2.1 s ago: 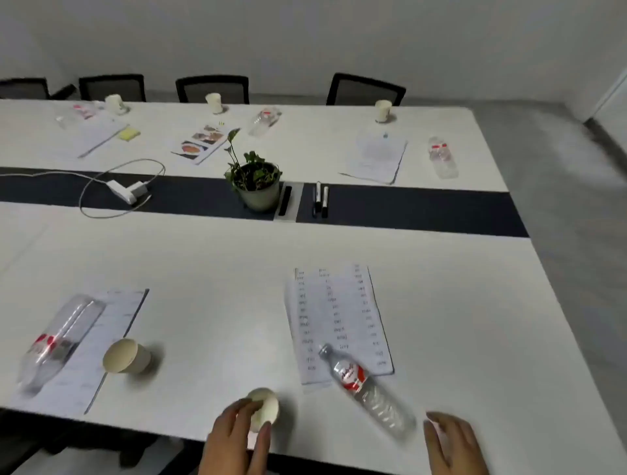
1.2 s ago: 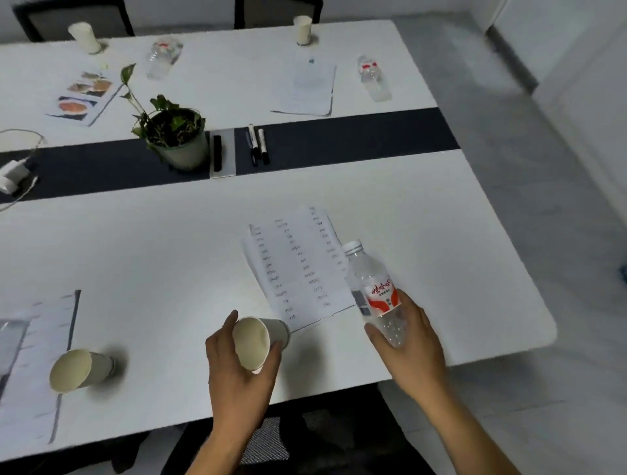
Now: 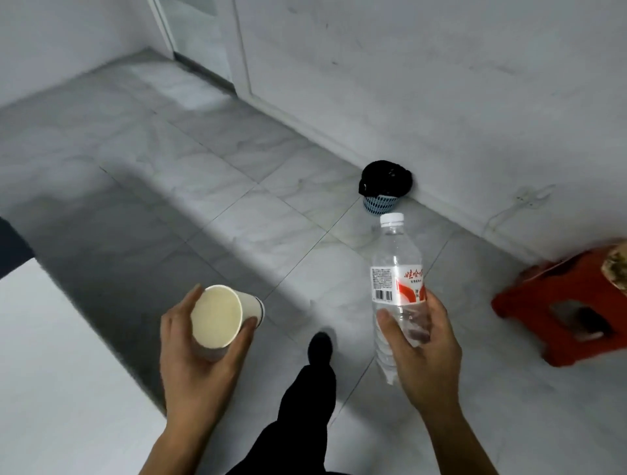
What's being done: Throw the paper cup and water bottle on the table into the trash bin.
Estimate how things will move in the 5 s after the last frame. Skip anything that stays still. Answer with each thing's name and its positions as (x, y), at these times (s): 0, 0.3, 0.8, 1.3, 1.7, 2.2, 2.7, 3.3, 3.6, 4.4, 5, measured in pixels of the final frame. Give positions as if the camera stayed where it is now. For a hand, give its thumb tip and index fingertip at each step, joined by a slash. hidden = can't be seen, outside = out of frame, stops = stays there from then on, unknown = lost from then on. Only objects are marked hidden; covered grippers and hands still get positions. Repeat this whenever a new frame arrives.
white paper cup: (224, 316) (337, 141) (383, 94) (382, 146) (374, 189) (375, 189) (375, 189) hidden hidden hidden hidden
clear water bottle with red label: (398, 297) (461, 151) (454, 99) (405, 156) (391, 187) (383, 193) (383, 193) hidden hidden hidden hidden
left hand: (260, 329)/(207, 287) (366, 136)/(333, 112) (400, 92)/(389, 66) (386, 141)/(381, 130) (378, 185)/(375, 176) (375, 135)/(368, 134) (364, 23)/(348, 23) (458, 106)/(429, 122) (533, 288)/(530, 334) unknown
right hand: (384, 320)/(411, 289) (449, 158)/(472, 152) (448, 98)/(460, 102) (404, 149)/(410, 156) (387, 184)/(394, 191) (405, 140)/(406, 145) (420, 33)/(415, 34) (418, 59)/(397, 54) (405, 167)/(369, 159) outside unknown

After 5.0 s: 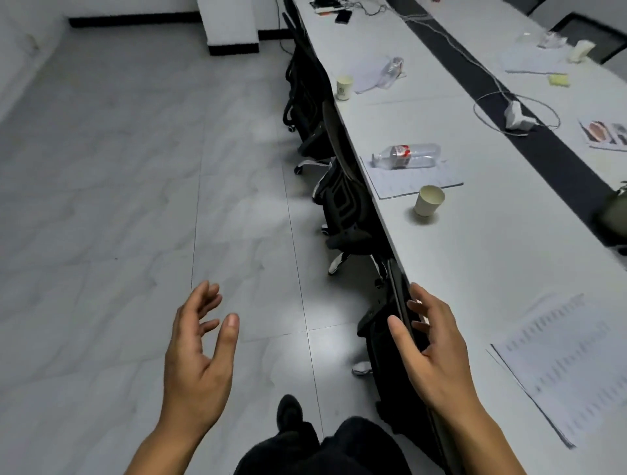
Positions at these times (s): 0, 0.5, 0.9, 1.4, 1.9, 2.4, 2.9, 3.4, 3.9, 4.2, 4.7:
white paper cup: (429, 201) (429, 201) (429, 201) (435, 185) (423, 241) outside outside hidden hidden hidden hidden
clear water bottle with red label: (407, 157) (407, 157) (407, 157) (423, 133) (466, 154) (476, 363) outside hidden hidden hidden hidden
left hand: (231, 320)/(211, 282) (356, 137)/(352, 121) (390, 144)/(383, 127) (406, 126)/(406, 120) (487, 118)/(494, 120) (508, 345)/(535, 356) outside unknown
right hand: (394, 320)/(410, 283) (416, 190)/(438, 179) (415, 176)/(459, 174) (428, 164)/(461, 175) (422, 202)/(450, 232) outside outside unknown

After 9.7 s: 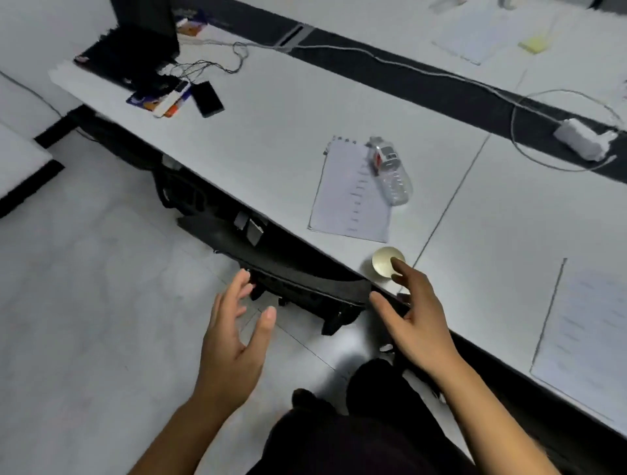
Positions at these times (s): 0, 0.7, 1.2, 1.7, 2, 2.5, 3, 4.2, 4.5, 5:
white paper cup: (388, 262) (410, 267) (430, 260) (531, 457) outside hidden hidden hidden hidden hidden
clear water bottle with red label: (389, 170) (391, 168) (415, 153) (517, 251) outside outside hidden hidden hidden hidden
left hand: (268, 312)/(247, 270) (420, 166)/(383, 158) (405, 184)/(396, 150) (504, 272)/(502, 251) outside unknown
right hand: (375, 295)/(393, 261) (404, 255)/(433, 246) (418, 245)/(463, 251) (520, 437)/outside outside unknown

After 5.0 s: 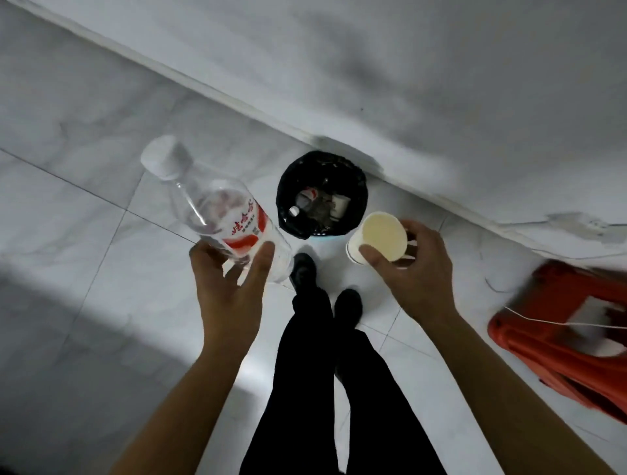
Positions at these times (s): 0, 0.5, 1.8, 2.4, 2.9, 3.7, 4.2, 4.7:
white paper cup: (377, 239) (337, 214) hidden hidden hidden hidden hidden hidden
clear water bottle with red label: (225, 213) (293, 181) (319, 187) stops
left hand: (264, 247)/(231, 240) (292, 200)/(268, 188) unknown
right hand: (363, 250)/(397, 219) (325, 213)/(345, 208) outside unknown

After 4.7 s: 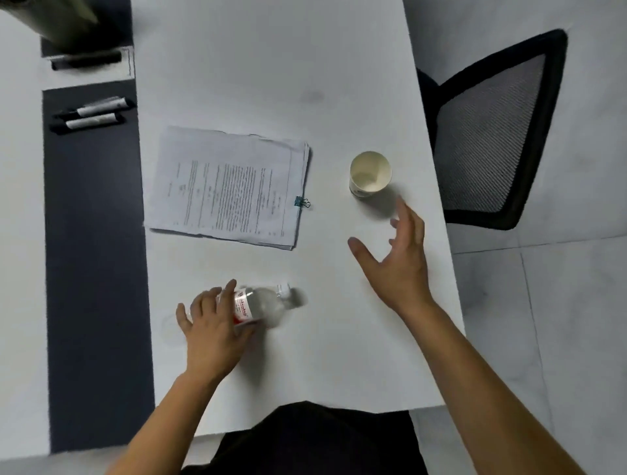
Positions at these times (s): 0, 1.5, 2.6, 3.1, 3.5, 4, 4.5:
white paper cup: (369, 174) outside outside outside outside outside outside
clear water bottle with red label: (233, 309) outside outside outside outside outside outside
left hand: (258, 319)/(230, 285) outside unknown
right hand: (351, 239)/(398, 197) outside outside outside outside outside outside

